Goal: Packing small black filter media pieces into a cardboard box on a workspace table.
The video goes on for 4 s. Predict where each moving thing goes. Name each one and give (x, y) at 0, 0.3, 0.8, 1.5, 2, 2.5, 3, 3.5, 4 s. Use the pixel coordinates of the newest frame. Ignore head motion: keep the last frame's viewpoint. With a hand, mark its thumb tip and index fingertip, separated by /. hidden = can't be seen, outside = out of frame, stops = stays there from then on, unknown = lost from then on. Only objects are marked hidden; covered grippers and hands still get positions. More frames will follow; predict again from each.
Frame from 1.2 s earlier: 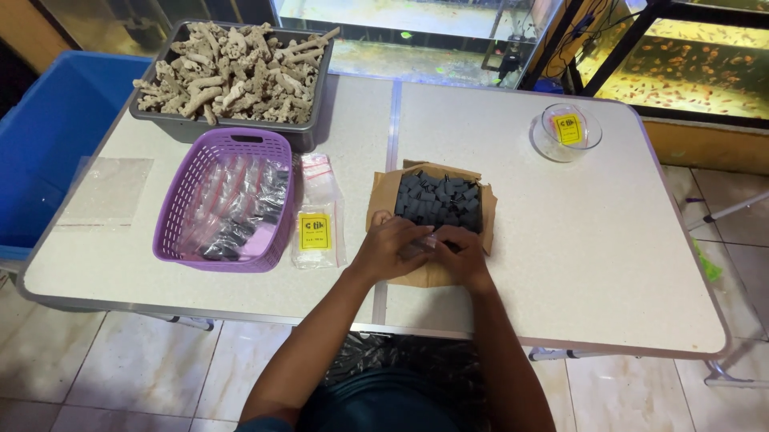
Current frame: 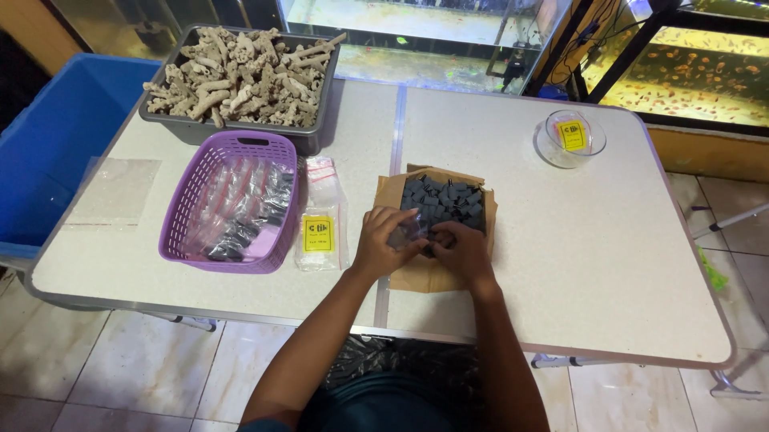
small clear plastic bag: (413, 230) (413, 231) (415, 230) (415, 229) (421, 235) (423, 238) stops
left hand: (429, 244)/(416, 210) (432, 246)/(419, 211) (432, 244)/(420, 211) (431, 242)/(419, 213) (432, 246)/(425, 219) (432, 246)/(426, 227) (430, 246)/(427, 230) (428, 245)/(427, 229) (426, 241)/(422, 226)
right hand: (434, 248)/(433, 230) (430, 253)/(431, 231) (434, 238)/(434, 230) (453, 229)/(457, 226) (446, 232)/(458, 224) (434, 236)/(436, 231) (423, 246)/(435, 231) (427, 244)/(438, 234) (413, 256)/(434, 237)

